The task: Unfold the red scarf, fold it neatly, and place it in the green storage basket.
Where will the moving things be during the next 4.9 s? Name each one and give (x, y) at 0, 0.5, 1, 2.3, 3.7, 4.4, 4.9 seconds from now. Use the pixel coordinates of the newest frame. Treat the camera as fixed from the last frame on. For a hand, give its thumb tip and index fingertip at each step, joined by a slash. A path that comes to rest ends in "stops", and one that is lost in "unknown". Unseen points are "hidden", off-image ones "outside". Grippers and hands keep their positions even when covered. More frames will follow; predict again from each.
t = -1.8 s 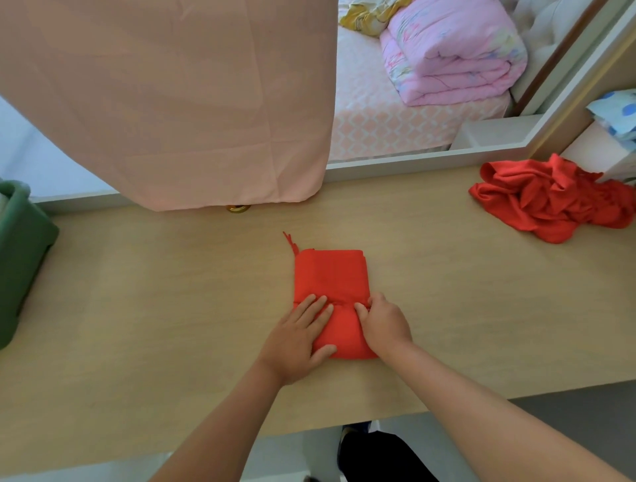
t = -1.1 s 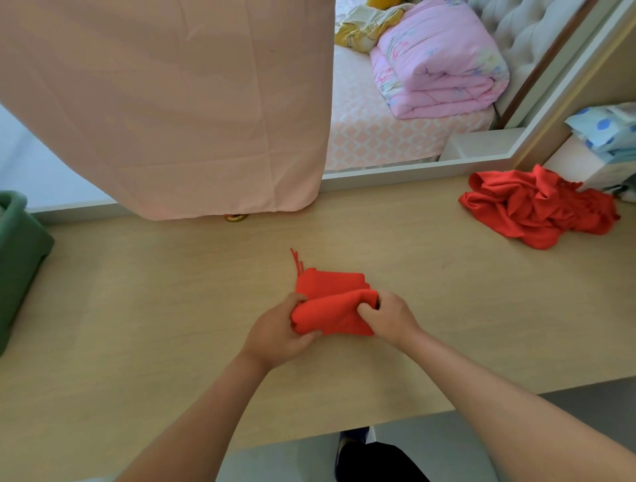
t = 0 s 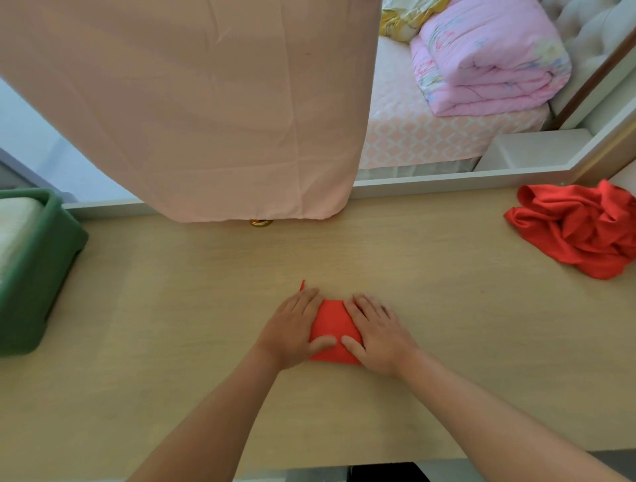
red scarf: (334, 330) (237, 359) (144, 364) (81, 331) (62, 312) (50, 316) (73, 325)
left hand: (338, 339)/(319, 296) (178, 411)/(178, 342) (20, 419)/(17, 364) outside outside outside outside
right hand: (343, 335)/(347, 297) (191, 396)/(210, 342) (67, 413)/(72, 367) outside outside outside outside

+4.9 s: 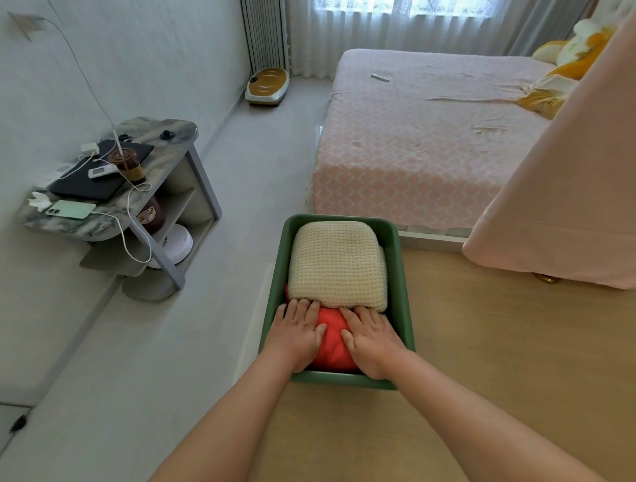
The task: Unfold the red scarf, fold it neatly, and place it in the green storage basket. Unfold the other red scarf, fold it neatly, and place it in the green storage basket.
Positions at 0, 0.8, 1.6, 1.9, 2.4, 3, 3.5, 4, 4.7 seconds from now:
red scarf: (333, 340) (331, 326) (345, 308) (322, 301) stops
left hand: (322, 322)/(314, 296) (327, 332)/(317, 296) (346, 298)/(335, 265) (470, 307)/(462, 281) outside outside outside outside outside
right hand: (341, 328)/(342, 303) (339, 339)/(345, 304) (358, 304)/(362, 279) (481, 306)/(474, 285) outside outside outside outside outside

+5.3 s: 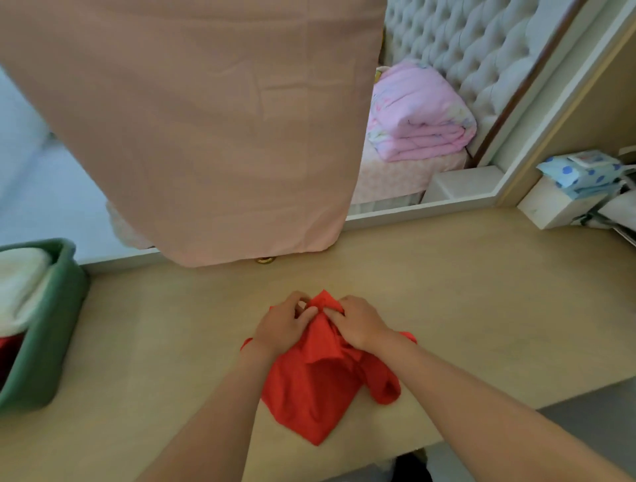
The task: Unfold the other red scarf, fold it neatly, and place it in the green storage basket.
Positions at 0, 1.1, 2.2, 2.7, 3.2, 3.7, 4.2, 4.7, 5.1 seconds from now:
red scarf: (320, 368) (317, 317) (339, 316) (333, 313) (356, 310) (350, 304) (294, 294) (283, 367) (293, 368)
left hand: (316, 311)/(310, 301) (252, 320)/(270, 311) (360, 292)/(364, 288) (303, 316)/(306, 308) (353, 277)/(345, 256) (359, 287)/(346, 287) (213, 281)/(237, 267) (206, 392)/(215, 396) (241, 353)/(257, 325)
right hand: (323, 307)/(330, 319) (349, 297)/(341, 262) (385, 297)/(378, 268) (371, 268)/(365, 273) (361, 282)/(343, 264) (346, 257)/(342, 256) (284, 274)/(287, 279) (275, 379)/(288, 380) (292, 336)/(276, 322)

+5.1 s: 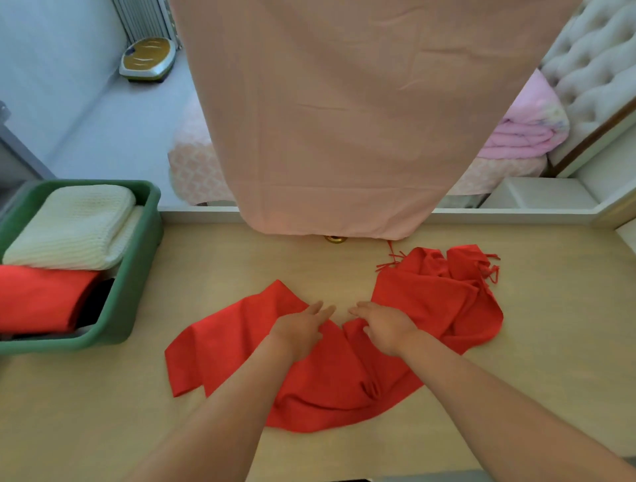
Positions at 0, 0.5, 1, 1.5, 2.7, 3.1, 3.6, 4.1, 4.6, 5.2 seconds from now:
red scarf: (343, 353) (334, 310) (325, 309) (340, 335) (400, 327) (402, 334) (448, 335) (481, 341) stops
left hand: (315, 332)/(331, 306) (247, 283)/(247, 269) (292, 359)/(273, 300) (331, 331)/(315, 327) (435, 317)/(426, 281) (445, 337)/(437, 299) (489, 361)/(480, 314) (429, 313)/(417, 287) (303, 326)/(293, 305) (318, 330)/(333, 334)
right hand: (368, 325)/(349, 307) (383, 270)/(379, 258) (363, 342)/(350, 317) (388, 362)/(375, 361) (467, 308)/(461, 286) (509, 332)/(511, 305) (532, 337)/(536, 310) (469, 311)/(461, 292) (352, 324)/(348, 300) (367, 322)/(352, 315)

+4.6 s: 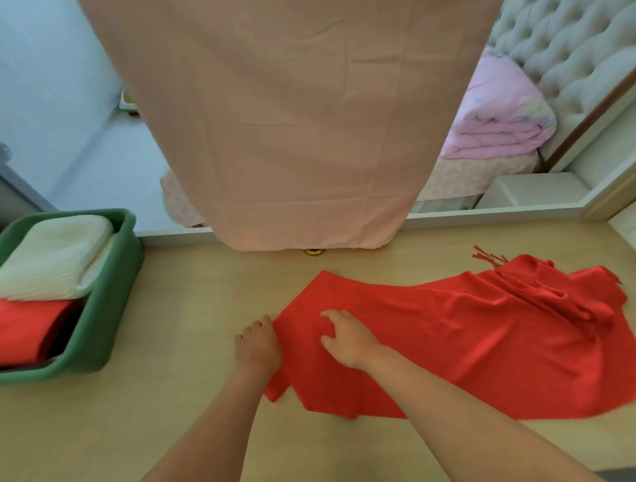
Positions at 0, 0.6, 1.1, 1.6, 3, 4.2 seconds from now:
red scarf: (452, 348) (444, 350) (447, 348) (466, 340) (436, 325) (376, 334)
left hand: (276, 342)/(267, 322) (283, 347)/(300, 350) (306, 331)/(294, 313) (356, 371)/(358, 363) (274, 263)/(274, 251) (241, 322)/(236, 323)
right hand: (324, 338)/(322, 313) (336, 335)/(321, 328) (361, 315)/(347, 288) (385, 318)/(376, 316) (368, 255)/(361, 259) (263, 329)/(266, 322)

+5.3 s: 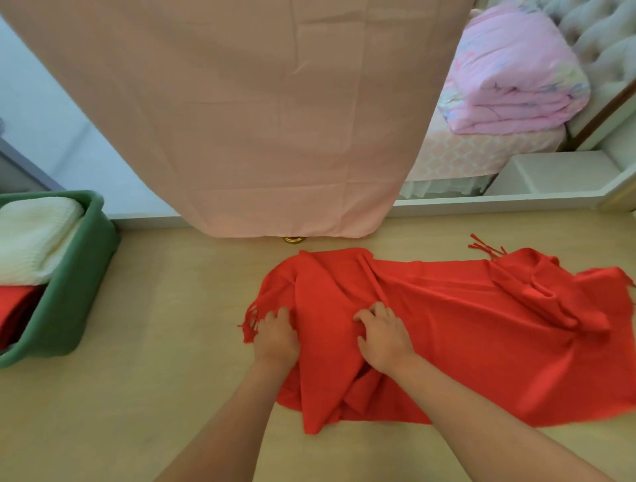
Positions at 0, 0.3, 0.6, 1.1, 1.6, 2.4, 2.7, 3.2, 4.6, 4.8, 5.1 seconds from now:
red scarf: (442, 338) (434, 334) (428, 341) (331, 349) (309, 346) (284, 352) (285, 352) (278, 344) (394, 317) (401, 317) (405, 333)
left hand: (294, 330)/(286, 313) (278, 346)/(284, 339) (246, 327)/(259, 321) (114, 345)/(122, 338) (188, 360)/(183, 334) (131, 412)/(141, 344) (174, 338)/(175, 318) (201, 326)/(196, 294) (491, 311)/(491, 276) (487, 323)/(482, 295) (499, 376)/(498, 315)
right hand: (359, 337)/(355, 316) (341, 339)/(336, 319) (288, 364)/(291, 323) (194, 345)/(182, 332) (253, 362)/(270, 325) (273, 384)/(297, 338) (239, 351)/(248, 320) (235, 337)/(237, 300) (547, 310)/(560, 282) (516, 328)/(514, 304) (552, 349)/(557, 312)

